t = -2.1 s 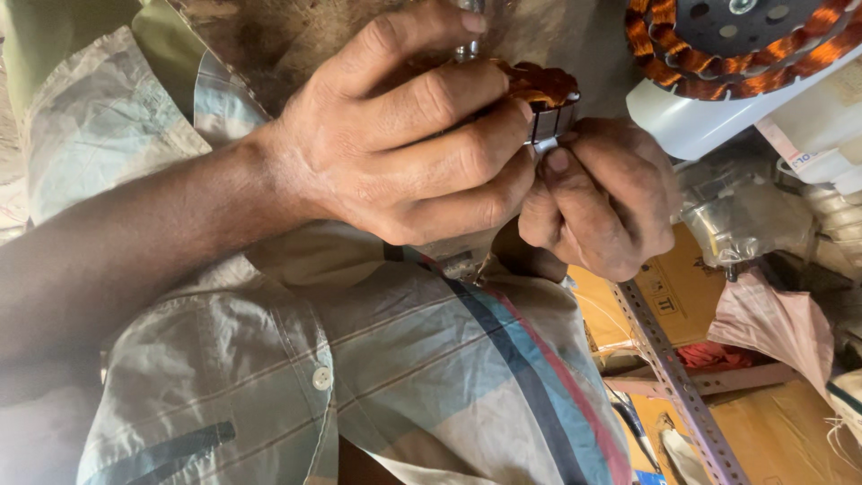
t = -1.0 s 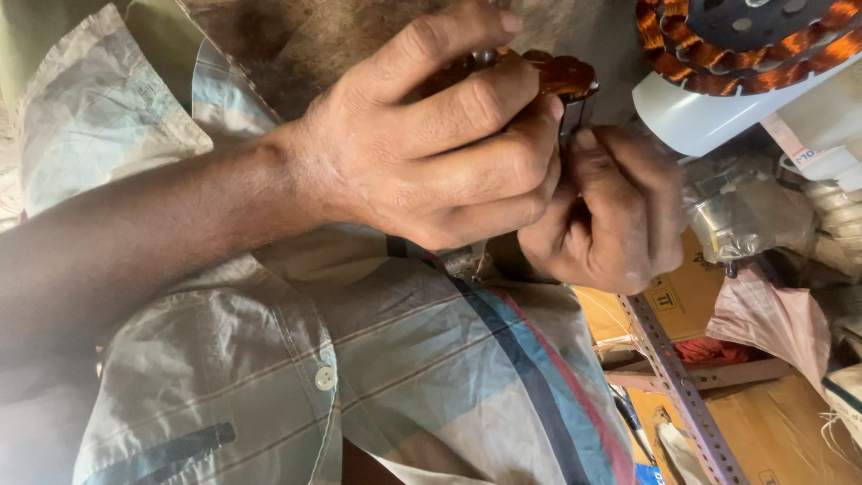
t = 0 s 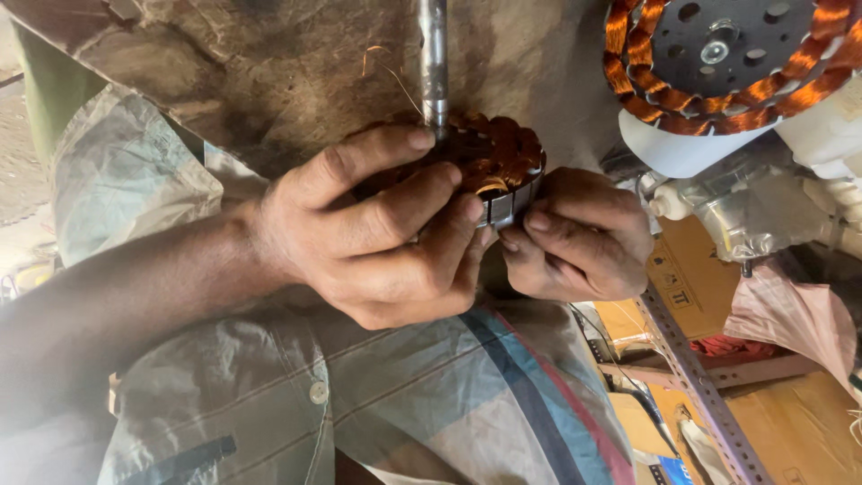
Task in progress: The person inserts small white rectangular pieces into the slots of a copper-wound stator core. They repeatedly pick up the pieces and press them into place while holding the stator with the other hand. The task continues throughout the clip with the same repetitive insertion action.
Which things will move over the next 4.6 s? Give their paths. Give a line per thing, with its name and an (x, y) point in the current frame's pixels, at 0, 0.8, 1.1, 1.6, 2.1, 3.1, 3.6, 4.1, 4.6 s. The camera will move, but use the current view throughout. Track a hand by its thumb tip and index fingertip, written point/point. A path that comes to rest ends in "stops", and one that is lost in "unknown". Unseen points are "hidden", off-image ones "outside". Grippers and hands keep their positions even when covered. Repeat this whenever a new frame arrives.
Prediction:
small copper-wound stator with metal shaft: (461, 172) (433, 166) (448, 162) (491, 177) (482, 193) (431, 224) (415, 207) (440, 170) (433, 200)
left hand: (434, 220)/(448, 218) (438, 238)/(454, 220) (434, 239)/(449, 223) (183, 143)/(178, 129) (238, 167)/(220, 148) (403, 250)/(412, 171) (408, 198)/(396, 163) (426, 169)/(431, 122) (404, 188)/(423, 195)
right hand: (509, 229)/(545, 215) (503, 237)/(543, 213) (503, 232)/(542, 188) (553, 236)/(581, 170) (550, 254)/(568, 175) (565, 114)/(562, 74) unknown

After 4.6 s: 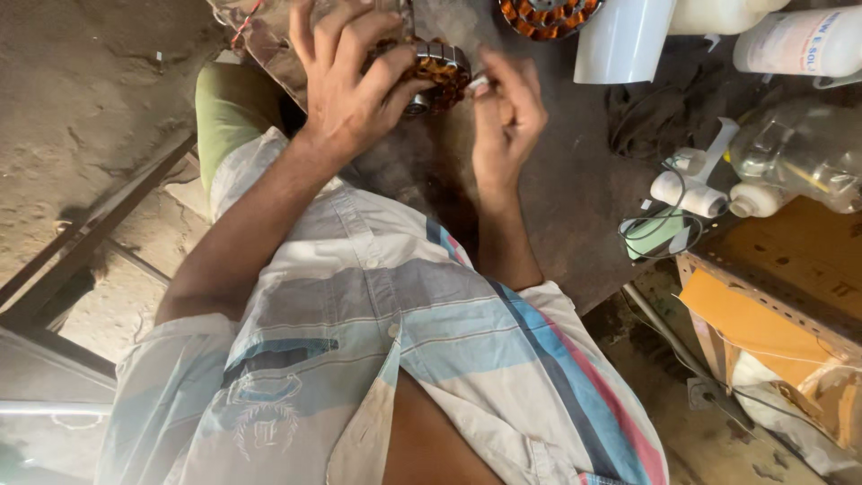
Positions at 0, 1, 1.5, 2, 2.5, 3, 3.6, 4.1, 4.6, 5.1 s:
small copper-wound stator with metal shaft: (423, 75) (424, 76) (423, 77) (429, 86) (426, 113) (433, 91) (417, 84) (397, 82) (389, 81) (391, 79)
small white rectangular piece: (477, 84) (455, 105) (464, 100) (467, 118) (469, 137) (465, 99) (445, 94) (435, 94) (430, 94) (428, 86)
left hand: (409, 86)/(405, 52) (418, 88)/(419, 93) (421, 91)/(421, 98) (426, 113)/(424, 118) (408, 131)/(405, 134) (435, 113)/(435, 120) (409, 110)/(419, 104) (409, 106)/(416, 100) (404, 112)/(403, 103) (394, 114)/(395, 106)
right hand: (484, 85)/(488, 55) (451, 105)/(445, 90) (458, 102)/(455, 89) (453, 118)/(450, 107) (464, 153)/(480, 143) (453, 126)/(471, 113) (449, 114)/(454, 101) (442, 107)/(433, 96) (432, 114)/(431, 99) (418, 128)/(432, 95)

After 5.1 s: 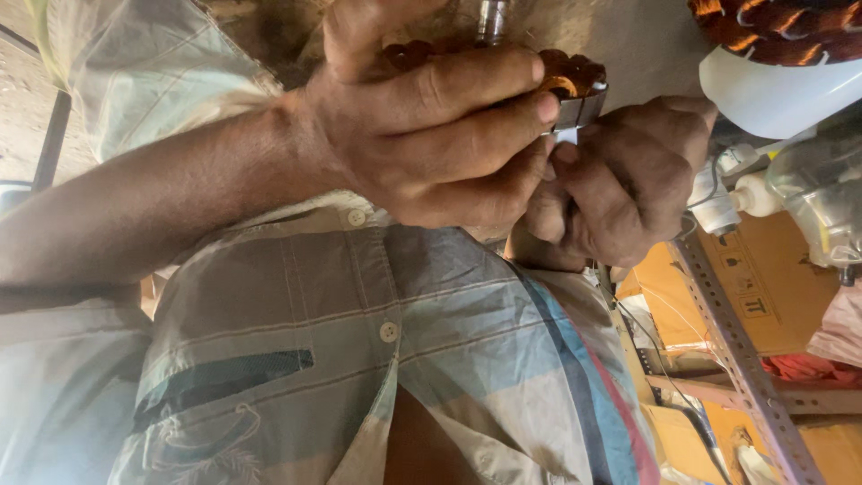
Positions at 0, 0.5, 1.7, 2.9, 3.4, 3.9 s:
small copper-wound stator with metal shaft: (509, 89) (496, 92) (499, 100) (489, 132) (519, 159) (527, 133)
small white rectangular piece: (567, 136) (544, 151) hidden hidden hidden hidden
left hand: (492, 163)/(496, 142) (487, 145)/(496, 142) (500, 161)/(501, 161) (503, 174)/(491, 186) (487, 157)/(530, 176) (497, 120)/(517, 127)
right hand: (522, 203)/(565, 151) (528, 169)/(562, 153) (544, 185)/(591, 158) (574, 193)/(601, 157) unknown

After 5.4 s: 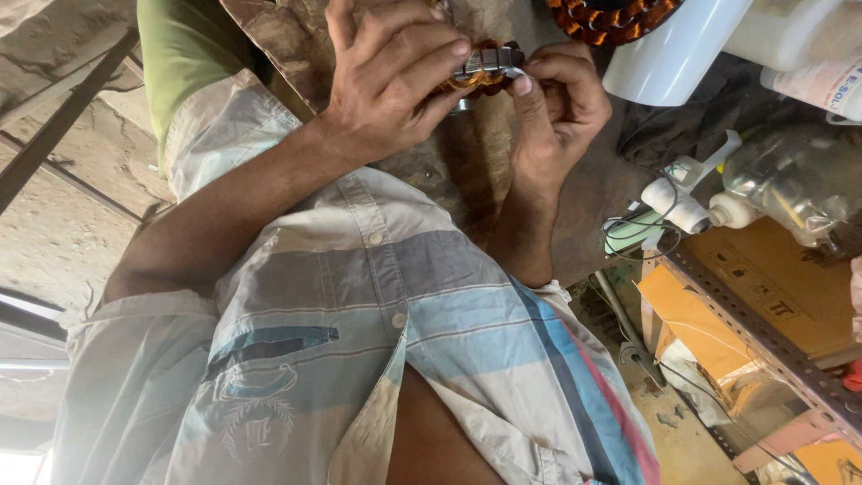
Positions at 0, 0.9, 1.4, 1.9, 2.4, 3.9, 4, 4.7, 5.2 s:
small white rectangular piece: (513, 73) (496, 91) (485, 102) (476, 112) (466, 122) (463, 131) (466, 128) (467, 137) (467, 128)
left hand: (457, 86)/(457, 50) (463, 87)/(482, 92) (451, 93)/(477, 108) (452, 99)/(473, 119) (465, 82)/(478, 67) (469, 90)/(502, 67) (468, 91)/(495, 67) (459, 94)/(481, 68) (461, 95)/(487, 71)
right hand: (516, 74)/(529, 72) (496, 97)/(511, 94) (451, 122)/(464, 114) (453, 124)/(466, 116) (465, 121)/(473, 122) (462, 131)/(472, 127) (465, 131)/(474, 128) (460, 140)/(472, 143) (462, 133)/(472, 135)

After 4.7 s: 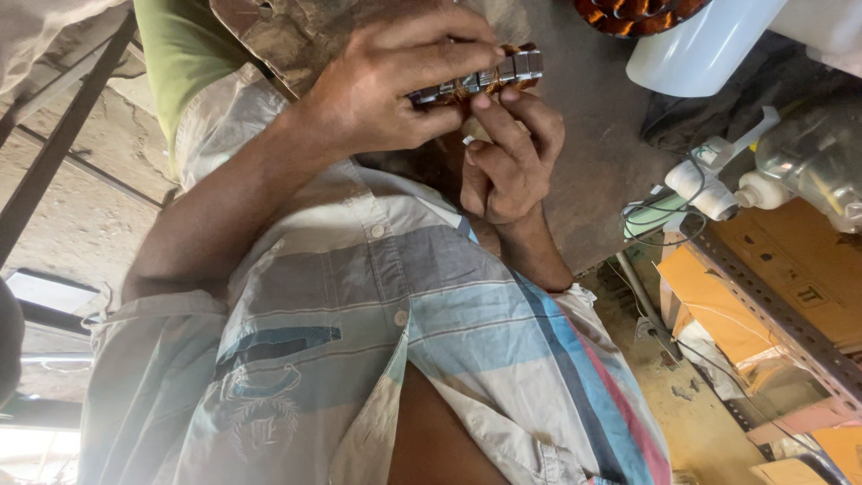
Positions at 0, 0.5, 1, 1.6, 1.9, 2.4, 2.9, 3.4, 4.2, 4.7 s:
small white rectangular piece: (469, 140) (469, 131) (480, 132) (472, 139) (463, 146) (467, 145) (468, 152) (448, 142) (482, 128) (504, 119)
right hand: (461, 145)/(475, 146) (463, 137)/(474, 139) (485, 131)/(487, 138) (473, 145)/(482, 140) (466, 151)/(475, 145) (471, 148)/(478, 143) (461, 162)/(471, 153) (450, 158)/(462, 147) (482, 148)/(494, 137) (505, 121)/(522, 91)

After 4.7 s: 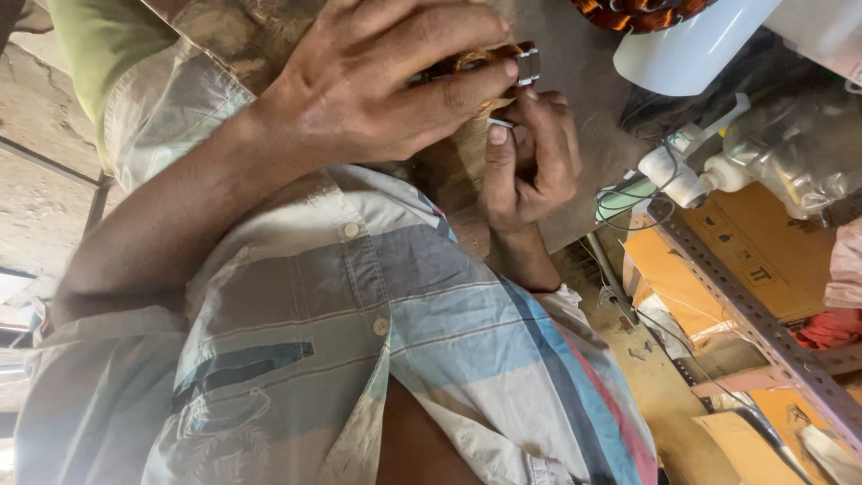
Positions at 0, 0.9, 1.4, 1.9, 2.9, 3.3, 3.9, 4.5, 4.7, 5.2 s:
small white rectangular piece: (501, 123) hidden hidden hidden hidden (487, 133) (492, 141) (503, 115) (507, 114) (502, 92)
left hand: (444, 95)/(475, 75) (456, 107)/(459, 102) (450, 107)/(443, 110) (446, 106)/(429, 110) (439, 109)/(434, 108) (448, 120)/(451, 107) (449, 121)/(456, 110) (443, 111)/(443, 105) (449, 108)/(440, 105) (440, 89)/(428, 97)
right hand: (502, 124)/(523, 93) (473, 130)/(493, 103) (474, 131)/(488, 105) (476, 141)/(500, 103) (488, 129)/(509, 103) (483, 132)/(496, 109) (499, 138)/(509, 136) (506, 117)/(520, 123) (514, 119)/(530, 118) (501, 108)/(513, 102)

